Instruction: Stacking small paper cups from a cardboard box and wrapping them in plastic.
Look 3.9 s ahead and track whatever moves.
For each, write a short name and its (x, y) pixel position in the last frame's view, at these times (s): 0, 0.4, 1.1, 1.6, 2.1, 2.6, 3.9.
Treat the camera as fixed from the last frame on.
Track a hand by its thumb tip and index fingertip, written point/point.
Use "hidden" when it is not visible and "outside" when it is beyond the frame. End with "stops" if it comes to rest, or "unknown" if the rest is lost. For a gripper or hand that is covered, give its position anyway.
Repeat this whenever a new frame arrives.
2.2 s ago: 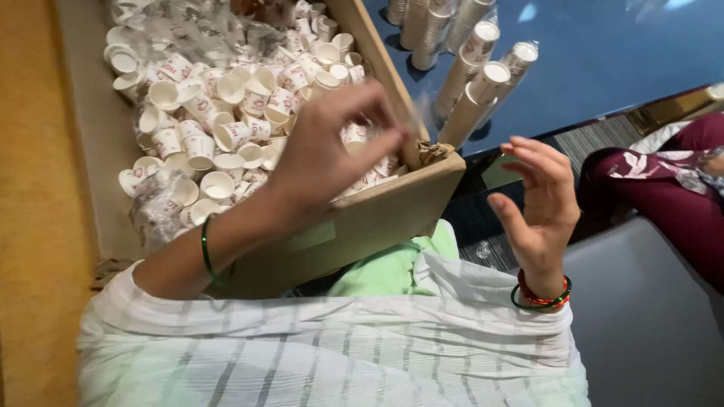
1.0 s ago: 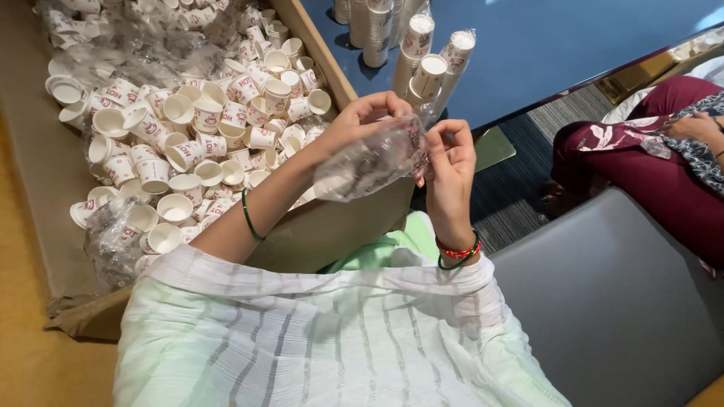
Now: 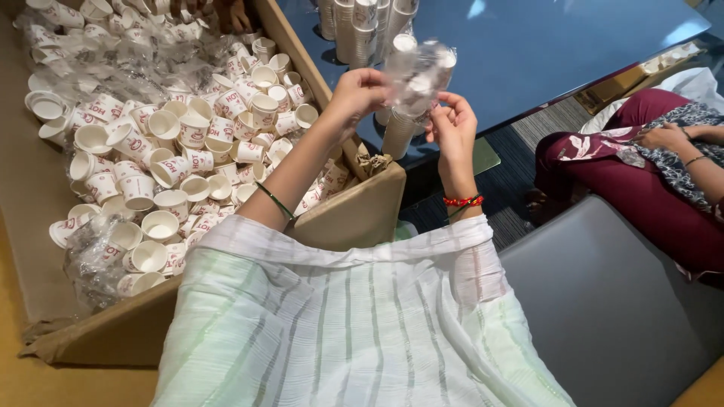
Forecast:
clear plastic sleeve: (416, 75) (413, 71) (467, 136) (420, 176) (467, 202) (479, 317) (402, 291)
tall stack of paper cups: (405, 118) (405, 118) (461, 128) (423, 165) (467, 195) (488, 312) (432, 279)
left hand: (391, 89)/(391, 82) (381, 112)/(390, 105) (407, 120)/(405, 115) (442, 117)/(439, 112) (471, 140)/(468, 136) (435, 235)/(434, 234) (418, 202)/(423, 223)
right hand: (436, 103)/(436, 91) (426, 123)/(424, 123) (439, 148)/(441, 140) (488, 134)/(475, 133) (493, 164)/(481, 160) (493, 209)/(482, 217) (514, 223)/(508, 228)

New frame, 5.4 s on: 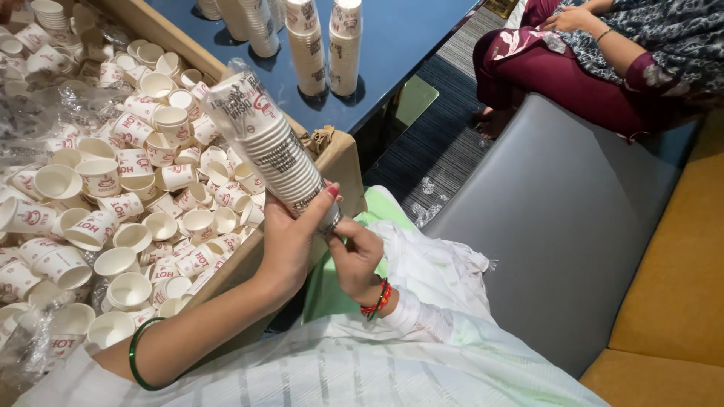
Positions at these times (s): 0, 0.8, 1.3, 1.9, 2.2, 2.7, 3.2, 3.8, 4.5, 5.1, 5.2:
clear plastic sleeve: (273, 149) (422, 35) (377, 36) (372, 40) (381, 26) (367, 21) stops
tall stack of paper cups: (275, 153) (421, 35) (376, 36) (373, 40) (382, 25) (362, 23) stops
plastic-wrapped cup stack: (305, 47) (305, 47) (305, 47) (312, 38) (322, 29) (296, 32) stops
plastic-wrapped cup stack: (344, 47) (344, 47) (344, 47) (347, 42) (356, 35) (328, 26) stops
short stack of paper cups: hidden hidden hidden hidden hidden hidden hidden hidden (142, 240) (115, 241) (118, 241)
left hand: (330, 194)/(325, 187) (360, 290)/(366, 234) (333, 280)/(344, 259) (333, 73)/(304, 34) (339, 64)/(316, 39) (263, 80)/(242, 24) outside (56, 235)/(69, 211) (144, 260)/(125, 218) (136, 255)/(112, 232) (137, 252)/(111, 230)
right hand: (331, 239)/(332, 232) (383, 76)/(401, 52) (354, 89)/(390, 49) (339, 91)/(395, 39) (347, 88)/(398, 41) (350, 85)/(389, 45) (131, 182)/(117, 153) (167, 178)/(109, 137) (144, 245)/(146, 246) (183, 182)/(165, 177) (177, 192)/(160, 186)

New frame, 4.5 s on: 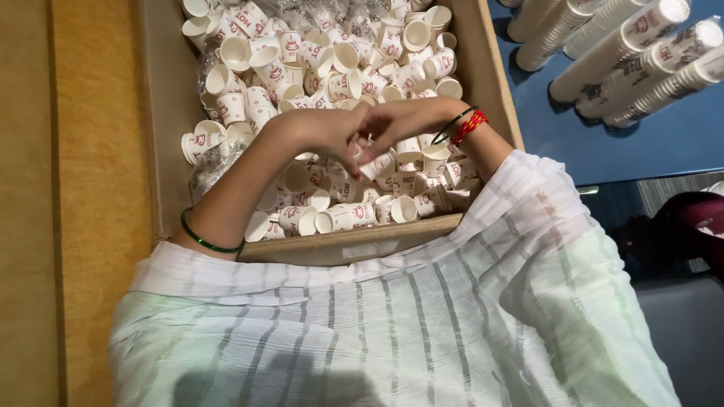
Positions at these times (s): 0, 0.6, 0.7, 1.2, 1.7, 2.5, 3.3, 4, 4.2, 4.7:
short stack of paper cups: (362, 153) (336, 136) (338, 137) (369, 110) (372, 102) (354, 113) (349, 84) (358, 87) (381, 95) (446, 176)
small white paper cup: hidden hidden hidden hidden hidden hidden (378, 47) (377, 81) (399, 87) hidden
small white paper cup: hidden hidden hidden hidden hidden hidden (413, 69) (417, 82) (435, 90) (486, 183)
left hand: (356, 170)/(361, 125) (342, 157)/(336, 127) (345, 156)/(338, 125) (384, 127)/(369, 105) (381, 132)/(387, 81) (341, 125)/(344, 94) (358, 107)/(344, 65) (354, 125)/(362, 70) (379, 131)/(385, 71) (436, 208)/(477, 158)
right hand: (368, 161)/(362, 160) (397, 121)/(386, 107) (386, 125)/(378, 112) (377, 63)/(374, 68) (401, 63)/(409, 59) (397, 111)/(370, 91) (399, 38)/(382, 27) (394, 58)/(376, 63) (415, 65)/(411, 75) (493, 187)/(484, 176)

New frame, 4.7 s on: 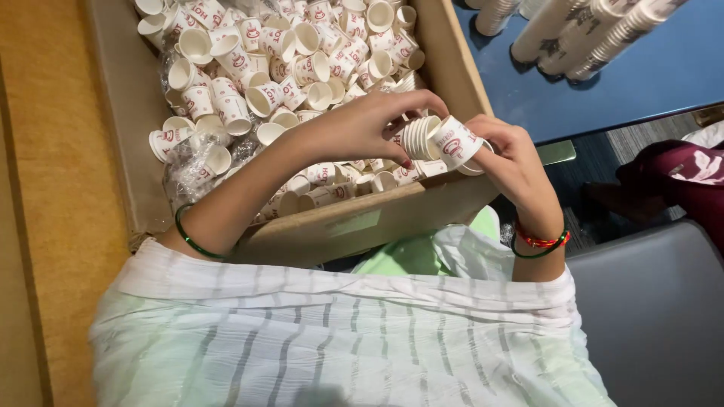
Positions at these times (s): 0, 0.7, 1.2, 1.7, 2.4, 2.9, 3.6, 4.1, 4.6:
short stack of paper cups: (416, 138) (444, 163) (446, 149) (451, 143) (417, 120) (418, 118) (446, 140) (457, 126) (455, 127)
small white paper cup: (456, 142) (461, 163) (464, 145) hidden hidden hidden hidden hidden hidden
small white paper cup: hidden (487, 144) (504, 138) (469, 138) hidden hidden hidden hidden hidden
small white paper cup: hidden hidden hidden hidden hidden (378, 81) (429, 107) hidden hidden
left hand: (410, 171)/(444, 117) (424, 190)/(478, 136) (439, 188)/(471, 127) (434, 186)/(481, 100) (334, 143)/(316, 127) (362, 89)/(369, 82) (432, 114)/(439, 89) (392, 171)/(404, 140) (409, 95)/(401, 80)
right hand: (463, 145)/(453, 136) (452, 157)/(462, 127) (475, 143)/(500, 111) (491, 105)/(459, 75) (396, 149)/(419, 90) (416, 146)/(425, 74) (425, 159)/(449, 87) (436, 132)/(468, 93) (431, 139)/(457, 98)

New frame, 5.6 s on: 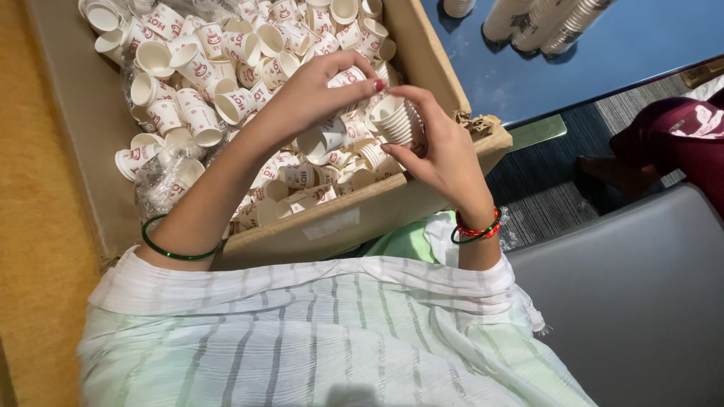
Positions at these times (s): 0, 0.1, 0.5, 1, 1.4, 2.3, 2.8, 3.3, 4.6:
small white paper cup: (348, 84) (357, 83) (371, 94) (401, 91) hidden hidden hidden hidden hidden
small white paper cup: (322, 137) (335, 130) (345, 136) (358, 145) (342, 103) hidden hidden hidden hidden
left hand: (378, 84)/(376, 83) (369, 71)/(369, 74) (372, 72)/(362, 66) (400, 100)/(402, 104) (346, 44)/(349, 50) (316, 184)/(334, 166) (320, 189)/(336, 167) (358, 66)/(351, 59) (307, 162)/(316, 148)
right hand: (385, 148)/(396, 93) (385, 150)/(406, 79) (381, 153)/(414, 71) (392, 143)/(426, 63) (391, 151)/(388, 98) (390, 141)/(403, 85) (392, 140)/(404, 86) (389, 142)/(399, 87) (393, 139)/(413, 72)

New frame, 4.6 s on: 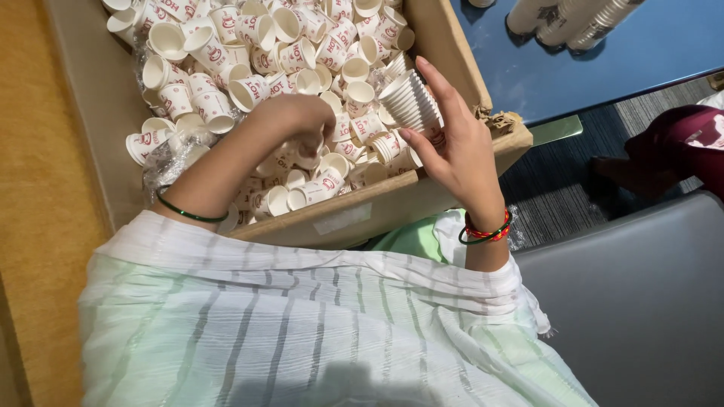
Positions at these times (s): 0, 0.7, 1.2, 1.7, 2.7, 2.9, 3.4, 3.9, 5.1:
short stack of paper cups: (413, 107) (418, 112) (414, 104) (414, 106) (410, 103) (410, 104) (415, 102) (406, 110) (397, 92)
small white paper cup: hidden (390, 77) (403, 87) hidden hidden hidden hidden hidden hidden
small white paper cup: hidden hidden hidden hidden hidden hidden (359, 60) (359, 76) hidden
small white paper cup: hidden hidden hidden hidden hidden hidden (329, 96) (324, 101) (353, 53)
left hand: (315, 152)/(324, 138) (379, 55)/(397, 53) (370, 107)/(374, 110) (353, 25)/(359, 11) (342, 159)/(354, 127) (336, 183)/(352, 158) (349, 64)/(372, 52) (350, 47)/(357, 59) (344, 24)/(346, 38)
right hand: (403, 129)/(426, 60) (403, 143)/(432, 70) (406, 140)/(433, 68) (404, 139)/(430, 70) (403, 136)/(436, 60) (404, 139)/(434, 65) (406, 137)/(439, 63) (405, 144)/(430, 67) (399, 131)/(439, 58)

